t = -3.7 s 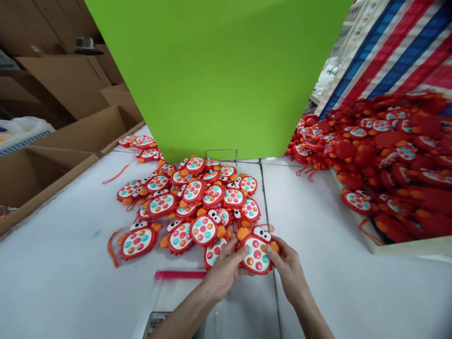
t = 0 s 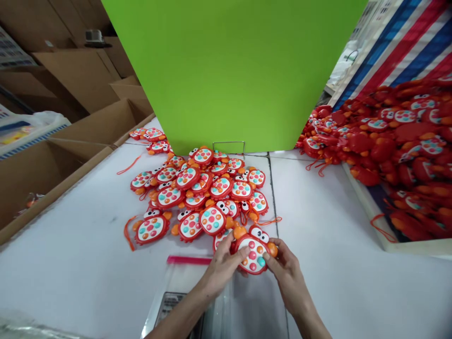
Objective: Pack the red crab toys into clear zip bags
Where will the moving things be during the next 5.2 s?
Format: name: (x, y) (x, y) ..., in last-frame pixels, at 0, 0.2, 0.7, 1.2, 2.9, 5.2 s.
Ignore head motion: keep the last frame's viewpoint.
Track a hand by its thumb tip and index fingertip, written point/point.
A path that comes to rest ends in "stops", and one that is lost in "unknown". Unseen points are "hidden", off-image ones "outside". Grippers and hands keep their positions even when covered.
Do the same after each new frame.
red crab toy: (252, 254) (252, 254) (253, 258) (252, 257) (206, 163) (206, 163)
left hand: (249, 247)/(245, 230) (251, 249)/(247, 231) (250, 252)/(248, 234) (252, 259)/(248, 236) (234, 206)/(235, 208) unknown
right hand: (268, 251)/(265, 243) (265, 246)/(263, 236) (269, 249)/(263, 235) (261, 257)/(264, 235) (332, 198)/(333, 189) (361, 187)/(360, 188)

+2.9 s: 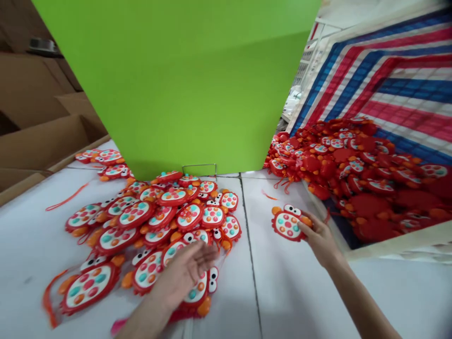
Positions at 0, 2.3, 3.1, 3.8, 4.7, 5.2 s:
red crab toy: (288, 224) hidden (125, 268) stops
red crab toy: hidden (320, 199) (242, 277) (234, 286) (207, 243) (179, 210)
right hand: (298, 218)/(298, 209) (319, 205)/(319, 204) (253, 272)/(249, 270) (248, 279)/(245, 267) (262, 256)/(259, 245) (302, 207)/(304, 195)

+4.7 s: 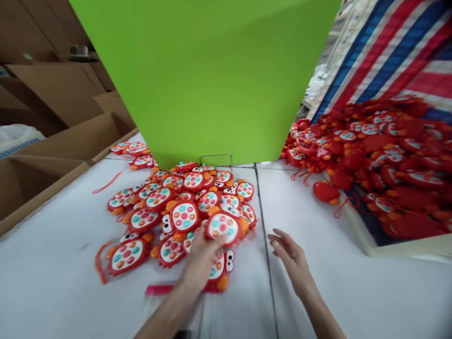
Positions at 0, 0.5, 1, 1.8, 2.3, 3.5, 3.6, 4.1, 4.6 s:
red crab toy: (223, 227) (198, 196) stops
red crab toy: (326, 192) (322, 189) (295, 199) (248, 276) (245, 305) outside outside (170, 305) (182, 274)
clear zip bag: (177, 318) (177, 318) (177, 318) (177, 318) (177, 318) (177, 318) (177, 318) outside outside
left hand: (224, 234)/(218, 223) (215, 228)/(212, 222) (239, 242)/(239, 241) (243, 257)/(238, 240) (248, 287)/(247, 269) outside/(187, 330) outside outside/(188, 332) outside/(193, 332)
right hand: (276, 243)/(273, 233) (321, 198)/(324, 186) (303, 202)/(298, 203) (263, 259)/(257, 249) (251, 280)/(256, 280) outside/(196, 328) outside (203, 287)/(213, 271) (218, 263)/(221, 254)

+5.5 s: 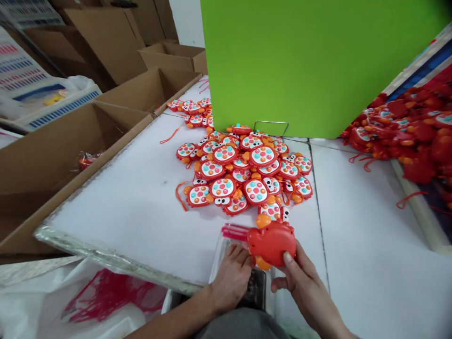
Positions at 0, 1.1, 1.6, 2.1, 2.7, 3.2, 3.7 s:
red crab toy: (272, 244) (259, 277) (261, 282) (258, 288) (253, 296) (257, 292) (262, 292)
clear zip bag: (244, 273) (256, 272) (259, 274) (255, 280) (251, 287) (253, 284) (258, 285)
pink plastic strip: hidden hidden hidden hidden hidden (304, 250) (371, 309)
left hand: (255, 269)/(260, 263) (242, 241)/(242, 250) (242, 244)/(243, 248) unknown
right hand: (287, 253)/(278, 237) (268, 262)/(259, 257) unknown

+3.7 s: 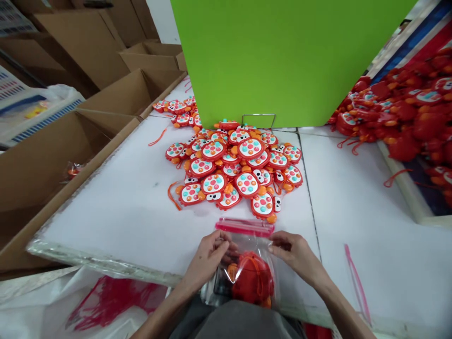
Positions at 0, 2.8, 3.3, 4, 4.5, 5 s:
red crab toy: (251, 278) hidden (142, 131) stops
red crab toy: (262, 203) hidden hidden (318, 206) (274, 239) (241, 230)
clear zip bag: (246, 271) hidden (142, 130) stops
clear zip bag: hidden hidden hidden (245, 261) (243, 270) (233, 265)

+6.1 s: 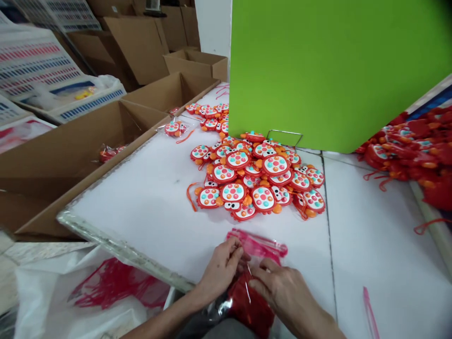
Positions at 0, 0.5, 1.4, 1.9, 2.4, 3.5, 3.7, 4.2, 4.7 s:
red crab toy: (251, 299) (251, 298) (257, 289) (256, 291) (137, 173) stops
red crab toy: (314, 201) (314, 201) (314, 201) (314, 201) (313, 200) (314, 229) (294, 239) (281, 240) (284, 294)
clear zip bag: (249, 289) (248, 289) (253, 284) (254, 285) (139, 172) stops
left hand: (243, 246)/(245, 254) (244, 257)/(250, 267) (242, 252)/(244, 255) (236, 259)/(229, 265) (222, 254)/(232, 240) (255, 267)/(262, 255) (254, 267)/(261, 255) (257, 269)/(261, 262) (250, 269)/(262, 259)
right hand: (255, 274)/(251, 271) (249, 251)/(244, 255) (280, 266)/(281, 264) (302, 267)/(293, 272) (307, 210)/(316, 190) (322, 242)/(309, 228) (301, 255)/(293, 240) (282, 250)/(286, 243) (294, 301)/(290, 281)

